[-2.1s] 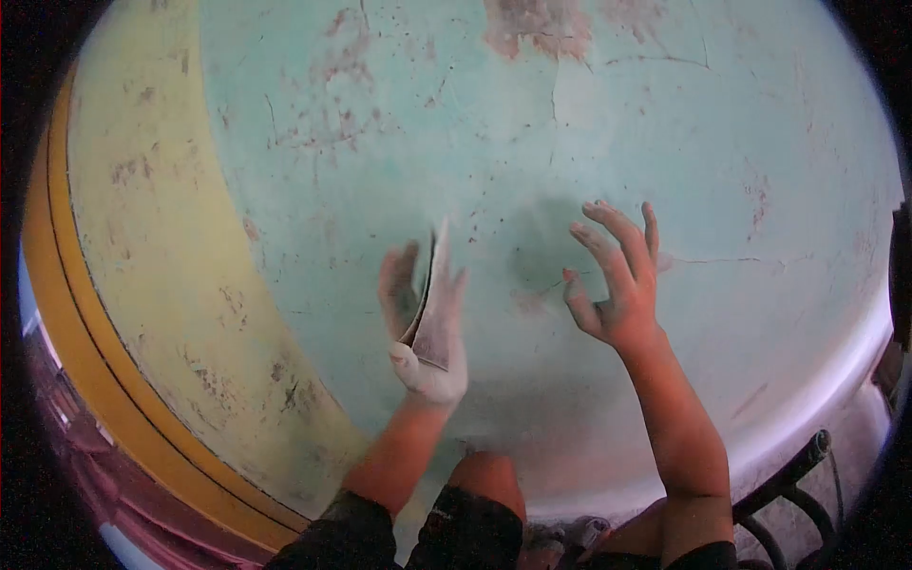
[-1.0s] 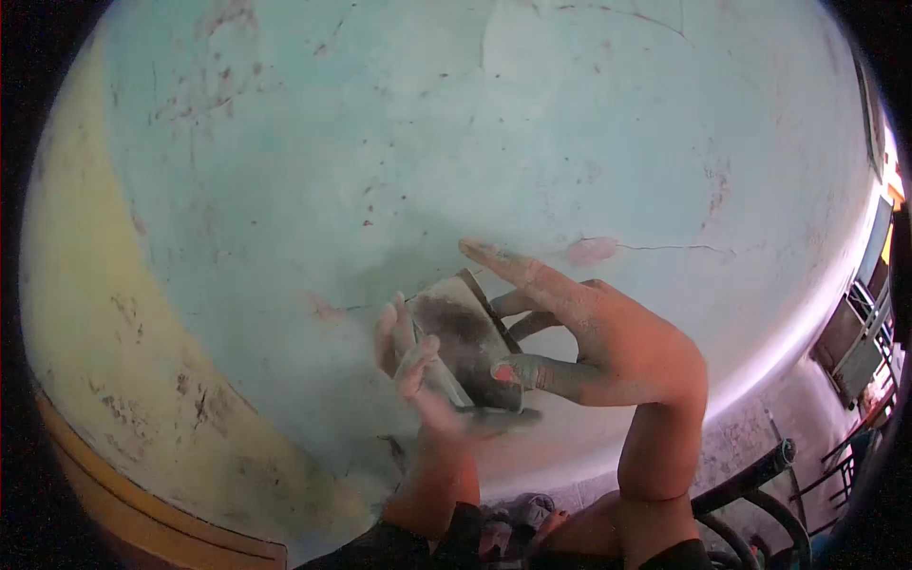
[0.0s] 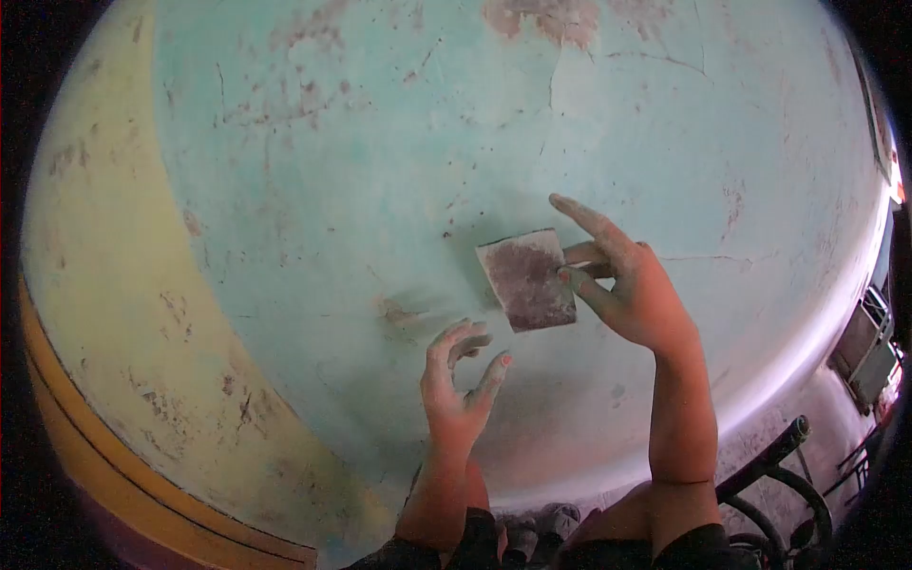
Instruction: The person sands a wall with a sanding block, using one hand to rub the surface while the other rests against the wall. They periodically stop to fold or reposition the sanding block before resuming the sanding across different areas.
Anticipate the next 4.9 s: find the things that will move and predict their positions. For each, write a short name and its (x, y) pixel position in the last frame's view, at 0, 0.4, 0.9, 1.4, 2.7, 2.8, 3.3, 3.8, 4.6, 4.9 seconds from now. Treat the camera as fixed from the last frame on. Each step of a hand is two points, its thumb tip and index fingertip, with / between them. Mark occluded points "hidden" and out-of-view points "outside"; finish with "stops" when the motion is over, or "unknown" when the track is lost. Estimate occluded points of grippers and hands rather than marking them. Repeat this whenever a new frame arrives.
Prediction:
folded gray-brown sandpaper pad: (527, 279) (542, 276) (555, 277) (518, 273) (536, 300) (552, 283) (594, 237) (660, 166) (673, 194) (637, 189)
left hand: (505, 360)/(464, 323) (493, 346)/(468, 322) (539, 342)/(531, 336) (507, 337)/(506, 339) (512, 370)/(509, 362) (507, 365)/(506, 356) (464, 334)/(420, 318) (480, 332)/(430, 316) stops
right hand: (572, 284)/(558, 199) (589, 278)/(585, 196) (597, 274)/(591, 200) (538, 336)/(522, 246) (537, 367)/(503, 267) (543, 353)/(524, 246) (572, 280)/(586, 211) (616, 186)/(678, 136) (630, 188)/(712, 175) (597, 199)/(670, 154)

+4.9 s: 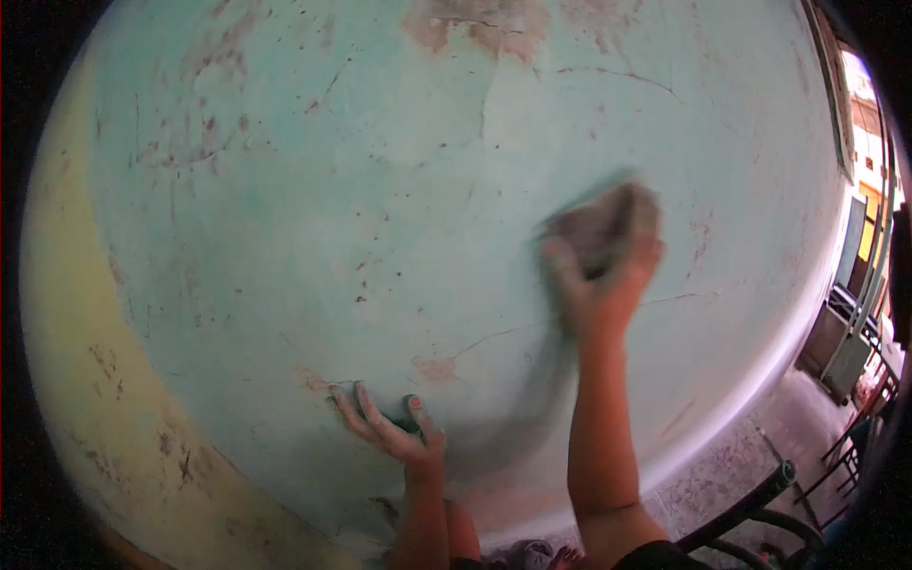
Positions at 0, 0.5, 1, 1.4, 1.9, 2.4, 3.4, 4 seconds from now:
folded gray-brown sandpaper pad: (591, 232) (606, 230) (542, 238) (512, 262) (512, 258) (515, 254) (503, 279) (631, 181)
left hand: (410, 398)/(355, 383) (420, 400)/(359, 383) (428, 398)/(367, 382) (394, 404)/(352, 384) (450, 339)/(429, 315) (379, 391)/(359, 358) (356, 399)/(348, 378) (346, 398)/(353, 382)
right hand: (543, 247)/(632, 188) (553, 232)/(650, 196) (491, 263)/(584, 187) (460, 304)/(539, 214) (461, 302)/(547, 219) (470, 307)/(511, 217) (465, 308)/(496, 246) (592, 190)/(665, 156)

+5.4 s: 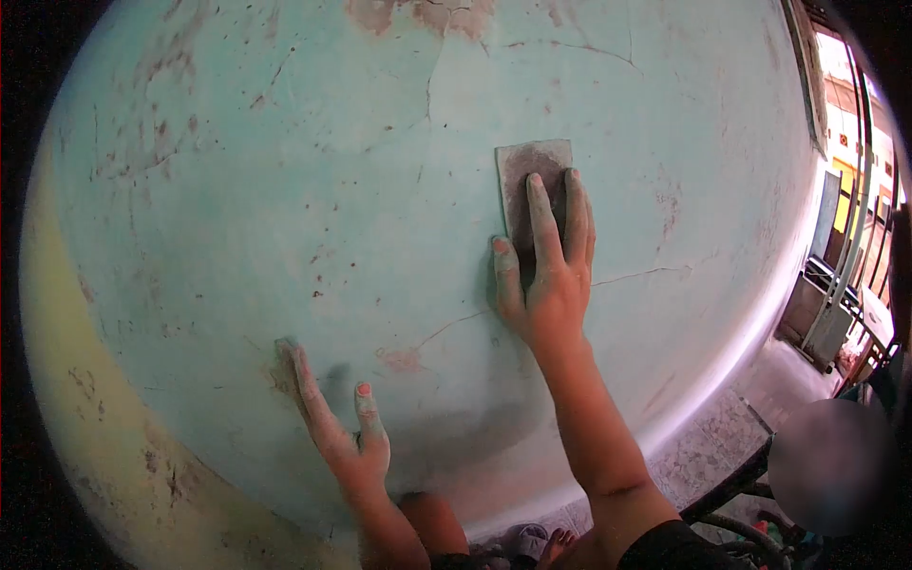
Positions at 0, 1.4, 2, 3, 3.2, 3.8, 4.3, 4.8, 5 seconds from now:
folded gray-brown sandpaper pad: (536, 199) (529, 214) stops
right hand: (508, 242)/(536, 179) (512, 263)/(523, 202) (509, 263)/(523, 203) stops

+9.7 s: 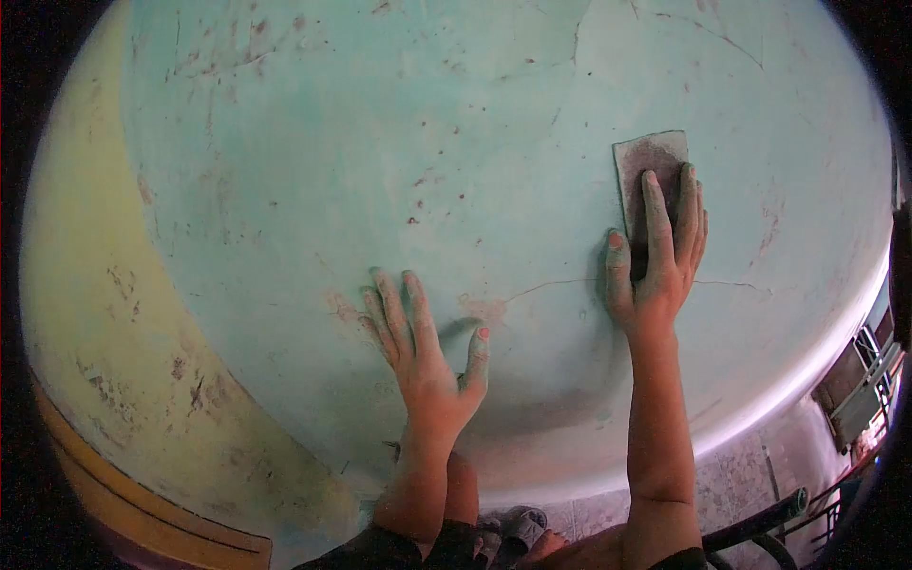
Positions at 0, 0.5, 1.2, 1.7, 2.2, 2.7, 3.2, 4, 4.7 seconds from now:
folded gray-brown sandpaper pad: (651, 191) (650, 190) (650, 191) (655, 193) (652, 215) (649, 216) (646, 215) (693, 174) (693, 187)
left hand: (484, 332)/(411, 274) (487, 332)/(419, 276) (506, 337)/(440, 277) (495, 347)/(453, 284) (497, 369)/(467, 303) (501, 378)/(473, 313) unknown
right hand: (621, 234)/(646, 176) (622, 232)/(646, 176) (618, 234)/(648, 177) (609, 232)/(648, 174) (614, 246)/(685, 196) (614, 247)/(680, 200) (611, 249)/(653, 197) (651, 193)/(680, 141) (669, 203)/(712, 170)

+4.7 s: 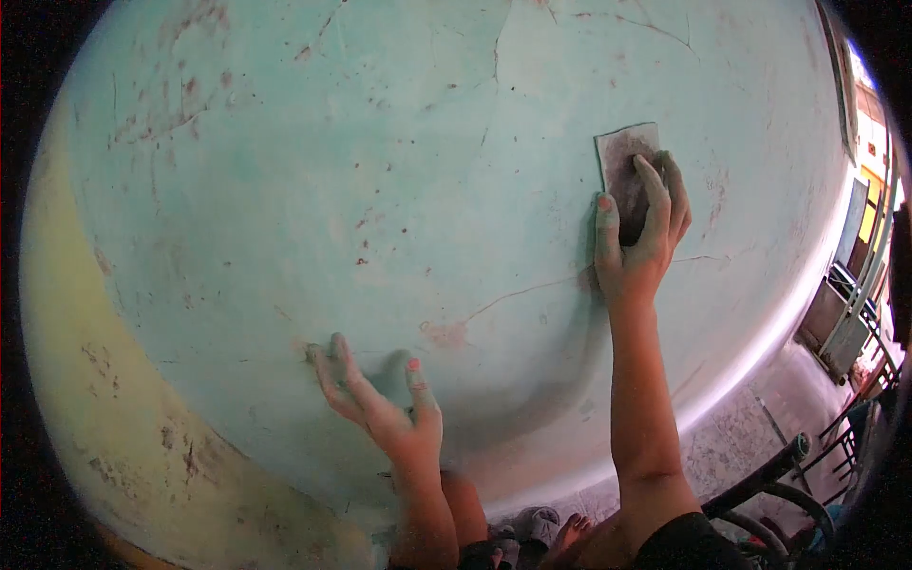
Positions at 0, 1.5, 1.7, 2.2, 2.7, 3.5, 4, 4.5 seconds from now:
folded gray-brown sandpaper pad: (628, 178) (501, 189) (610, 166) (580, 170) (615, 165) (618, 164) (606, 176) (572, 208)
left hand: (407, 364)/(331, 341) (446, 357)/(347, 339) unknown
right hand: (607, 198)/(645, 159) (493, 230)/(546, 163) (578, 185)/(652, 148) (554, 197)/(621, 148) (580, 186)/(645, 155) (593, 186)/(659, 153) (576, 199)/(650, 158) (556, 239)/(620, 182)

